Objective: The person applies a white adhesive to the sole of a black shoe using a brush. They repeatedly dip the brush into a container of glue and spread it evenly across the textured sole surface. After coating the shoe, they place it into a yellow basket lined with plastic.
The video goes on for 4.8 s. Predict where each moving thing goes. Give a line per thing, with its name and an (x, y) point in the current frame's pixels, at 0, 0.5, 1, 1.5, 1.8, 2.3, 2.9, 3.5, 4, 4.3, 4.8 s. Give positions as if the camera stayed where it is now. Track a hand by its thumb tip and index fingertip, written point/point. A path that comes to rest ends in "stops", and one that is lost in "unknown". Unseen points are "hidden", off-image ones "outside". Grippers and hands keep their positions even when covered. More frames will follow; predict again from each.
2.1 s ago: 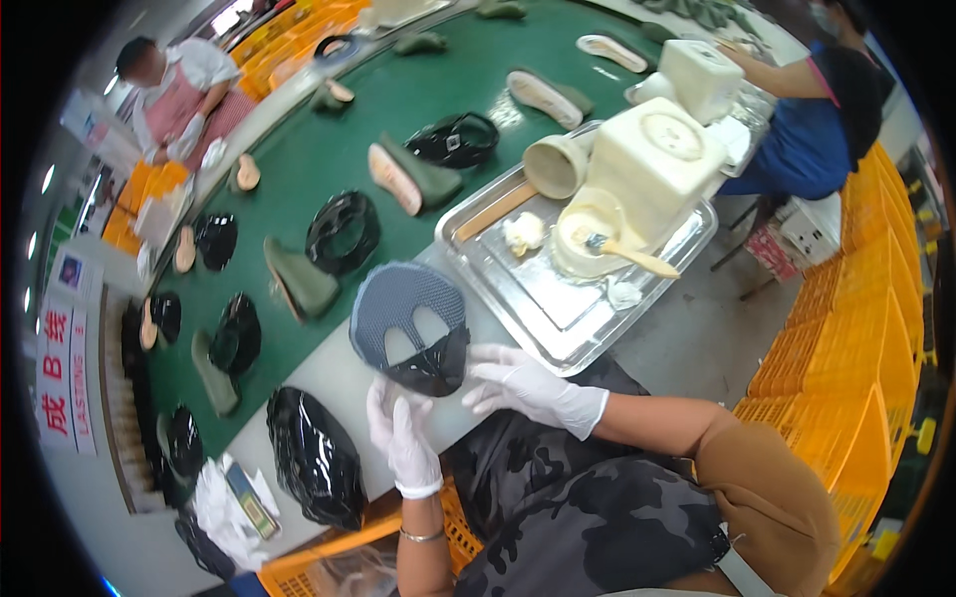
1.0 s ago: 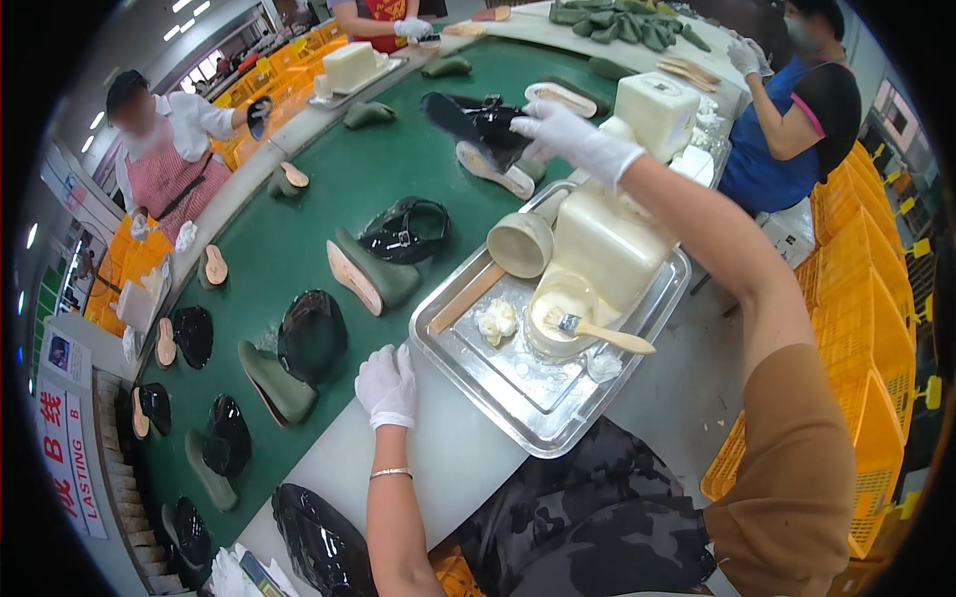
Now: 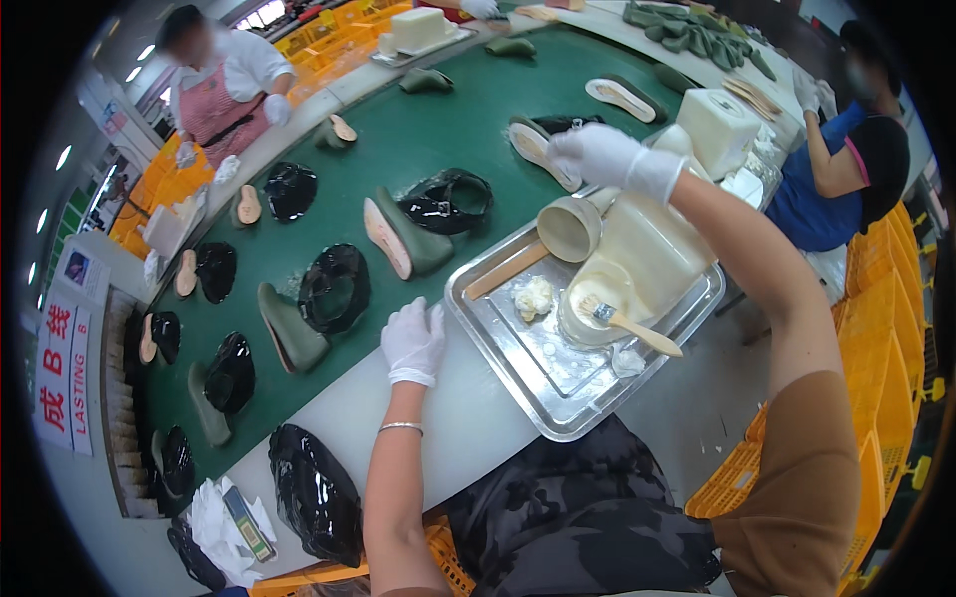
black patent shoe upper: (315, 491) (315, 491) (315, 491) (315, 491) (321, 496) (244, 540) (480, 429) (547, 443) (544, 432) (537, 433) (496, 425)
wooden-handled glue brush: (630, 325) (630, 325) (630, 325) (630, 325) (630, 325) (636, 305) (647, 298) (645, 287) (633, 294) (638, 296) (669, 338)
left hand: (439, 310)/(423, 303) (510, 384)/(483, 339) (561, 514)/(543, 467) (318, 541)/(302, 517) (302, 535)/(295, 516) (257, 576)/(229, 553) (467, 425)/(484, 394) (538, 420)/(550, 403) (543, 421)/(563, 396) (542, 416)/(550, 395) (498, 417)/(496, 391)
right hand: (562, 164)/(555, 157) (562, 180)/(561, 175) (562, 165)/(559, 168) (741, 227)/(727, 203) (673, 346)/(677, 305) (652, 299)/(648, 289) (660, 289)/(649, 271) (636, 299)/(628, 279) (636, 306)/(633, 293) (646, 293)/(641, 272) (694, 322)/(679, 306)

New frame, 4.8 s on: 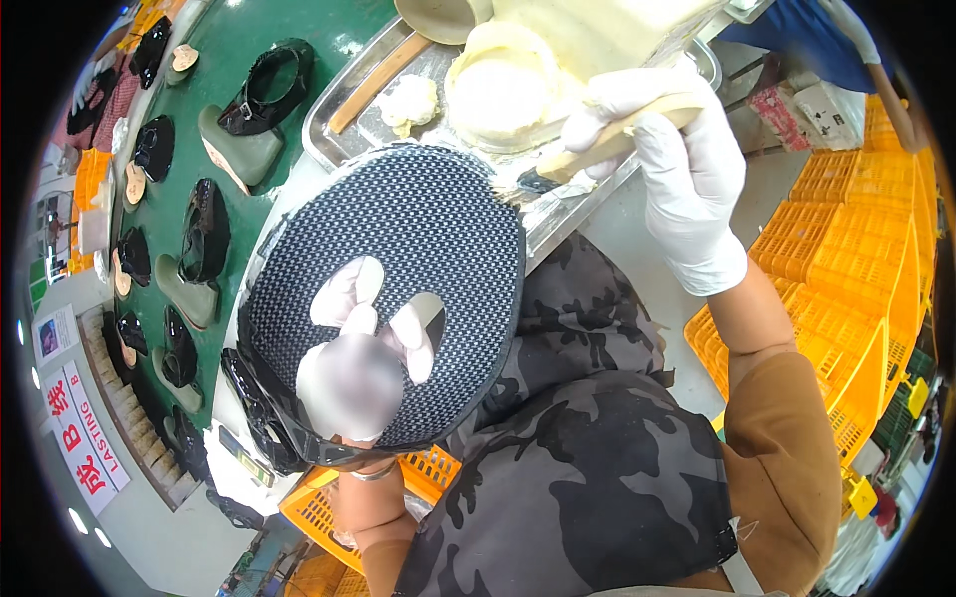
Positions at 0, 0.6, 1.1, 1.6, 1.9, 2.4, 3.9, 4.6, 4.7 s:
black patent shoe upper: (382, 301) (386, 321) (385, 300) (368, 277) (363, 280) (418, 294) (345, 303) (363, 291) (399, 300)
wooden-handled glue brush: (595, 149) (593, 145) (584, 104) (583, 139) (570, 145) (538, 196) (520, 152) outside (413, 58)
left hand: (351, 310)/(359, 263) (367, 344)/(359, 301) (364, 337)/(347, 283) (365, 320)/(324, 291) (386, 316)/(337, 319) (339, 299)/(338, 241) (333, 338)/(288, 314) (349, 307)/(344, 264) (372, 317)/(374, 269)
right hand: (644, 119)/(609, 88) (639, 106)/(626, 74) (656, 57)/(645, 24) (645, 81)/(618, 57) (616, 86)/(628, 43) (551, 157)/(554, 108) (535, 128)/(548, 76) unknown

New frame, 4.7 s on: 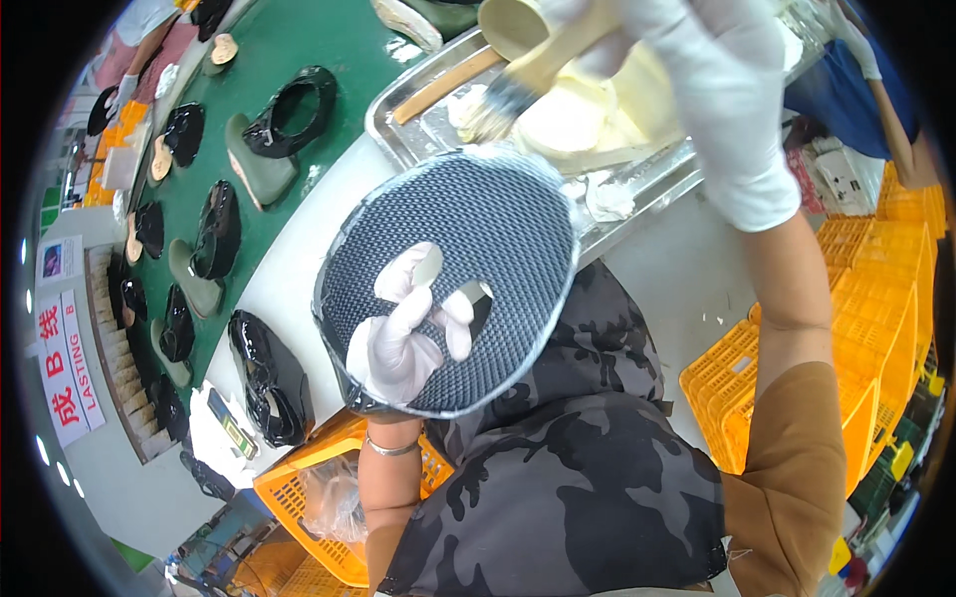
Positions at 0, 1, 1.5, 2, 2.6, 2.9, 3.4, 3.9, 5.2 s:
black patent shoe upper: (445, 281) (476, 331) (372, 248) (333, 210) (321, 222) stops
black patent shoe upper: (270, 378) (270, 378) (270, 378) (270, 378) (270, 378) (270, 378) (265, 373) (197, 473) (505, 335)
wooden-handled glue brush: (545, 63) (571, 144) (608, 29) outside outside outside outside (625, 103) (581, 274)
left hand: (416, 291)/(424, 249) (442, 334)/(454, 283) (377, 285)/(336, 244) (324, 231)/(315, 204) (352, 367)/(341, 339) (268, 407)/(244, 388) (266, 403)/(244, 379) (226, 498)/(203, 477) (488, 312)/(512, 282)
right hand: outside (561, 105)/(569, 76) outside outside outside outside outside (647, 99)/(644, 72) (547, 241)/(508, 206)

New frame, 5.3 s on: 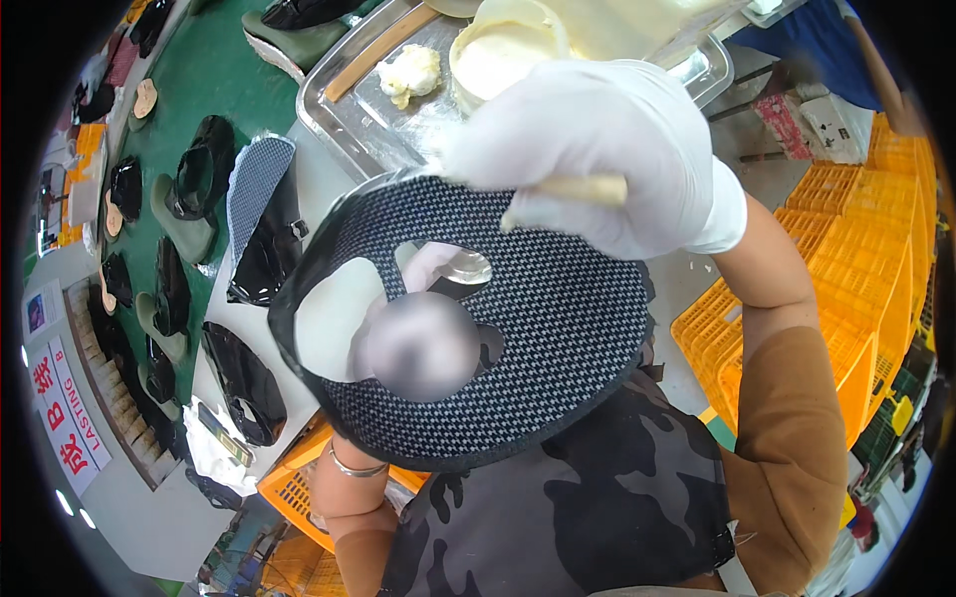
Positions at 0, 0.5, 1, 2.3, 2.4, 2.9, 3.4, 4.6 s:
black patent shoe upper: (460, 321) (449, 330) (439, 336) (381, 315) (378, 314) (344, 286) (301, 332) (415, 343)
wooden-handled glue brush: (568, 187) (559, 183) (587, 157) (575, 111) (566, 117) (572, 158) (528, 219) (558, 260)
left hand: (437, 310)/(462, 258) (421, 324)/(443, 273) (404, 328)/(425, 273) (379, 373)/(327, 301) (376, 372)/(327, 303) (344, 340)/(300, 289) (355, 366)/(304, 354) (396, 375)/(368, 385)
right hand: (507, 198)/(453, 168) (519, 208)/(503, 168) (542, 185)/(546, 148) (628, 61)/(609, 29) (620, 65)/(602, 33) (664, 108)/(623, 77) (555, 162)/(556, 128) (545, 249)/(560, 193)

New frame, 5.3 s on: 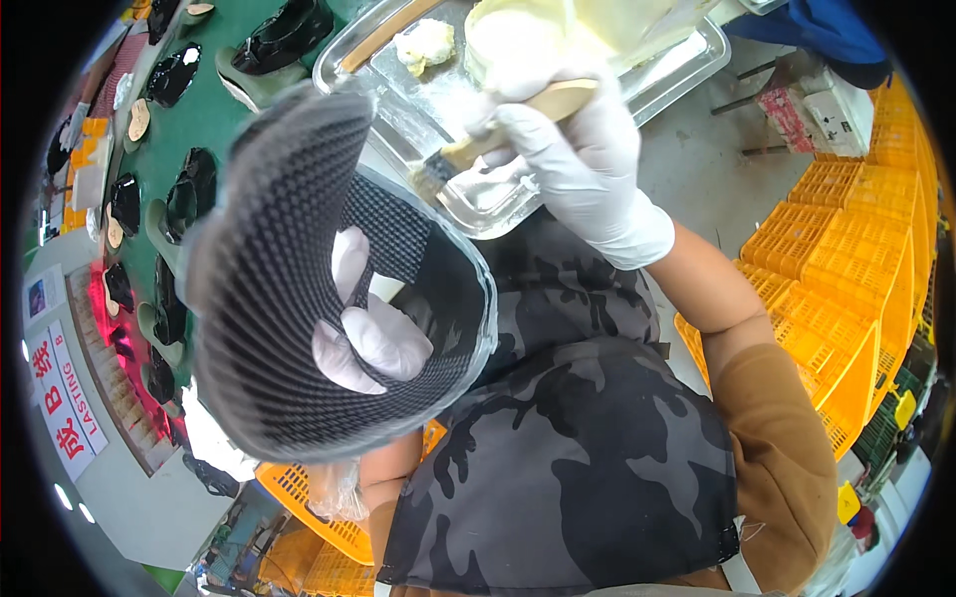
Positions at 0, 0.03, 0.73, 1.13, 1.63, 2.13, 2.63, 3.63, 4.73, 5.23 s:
black patent shoe upper: (336, 276) (326, 269) (385, 197) (383, 191) (410, 160) hidden outside outside stops
wooden-handled glue brush: (493, 137) (501, 129) (577, 56) (586, 55) stops
left hand: (360, 313)/(312, 283) (348, 314)/(301, 276) (353, 245)/(335, 197) (355, 247)/(332, 195) (434, 228)/(358, 179) (389, 131)/(356, 101) (396, 144)/(382, 118) (321, 246)/(252, 251) (321, 119)/(292, 90) (346, 124)/(316, 88)
right hand: (506, 113)/(510, 81) (514, 106)/(517, 73) (638, 77)/(646, 47) (541, 238)/(511, 256) (543, 196)/(498, 248) unknown

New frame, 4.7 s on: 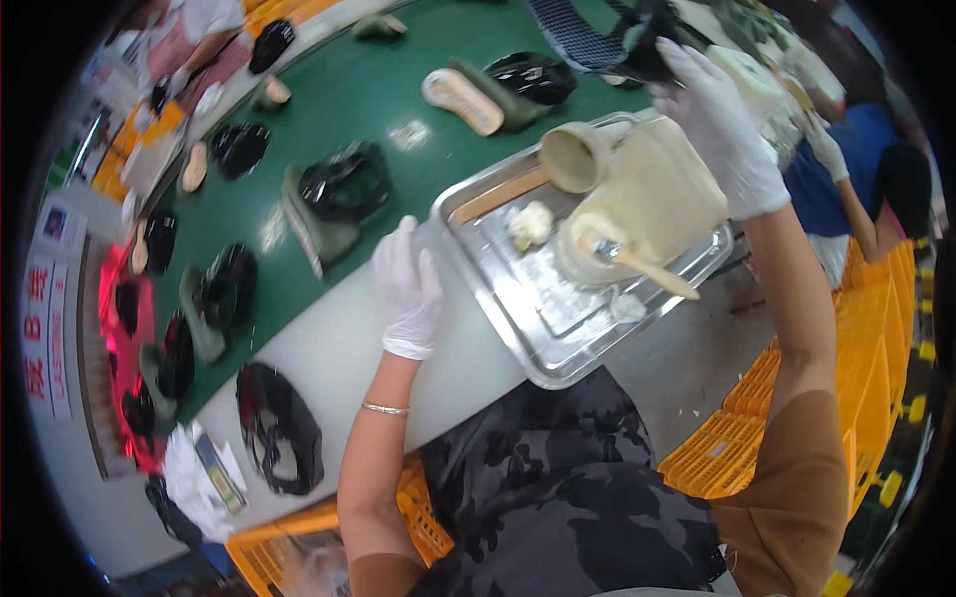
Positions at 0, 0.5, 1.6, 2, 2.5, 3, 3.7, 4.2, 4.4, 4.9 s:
black patent shoe upper: (609, 33) (628, 30) (621, 55) (621, 55) (621, 55) (621, 55) hidden hidden hidden hidden
black patent shoe upper: (279, 427) (279, 427) (279, 427) (279, 427) (281, 423) (203, 483) (480, 394) (534, 392) (549, 402) (544, 401)
wooden-handled glue brush: (638, 264) (638, 264) (638, 264) (638, 264) (631, 254) (622, 256) (622, 251) (666, 258) (654, 314) (646, 280)
left hand: (424, 256)/(409, 222) (435, 266)/(419, 224) (459, 294)/(443, 252) (396, 432)/(386, 402) (284, 445)/(267, 420) (208, 514)/(171, 486) (470, 397)/(482, 341) (517, 382)/(549, 356) (543, 382)/(575, 365) (541, 394)/(553, 374)
right hand: (670, 50)/(653, 51) (651, 45)/(663, 42) (784, 232)/(778, 210) (678, 292)/(682, 254) (666, 255)/(656, 229) (661, 251)/(645, 232) (628, 258)/(618, 242) (670, 264)/(659, 240) (619, 298)/(614, 273) (642, 280)/(628, 255)

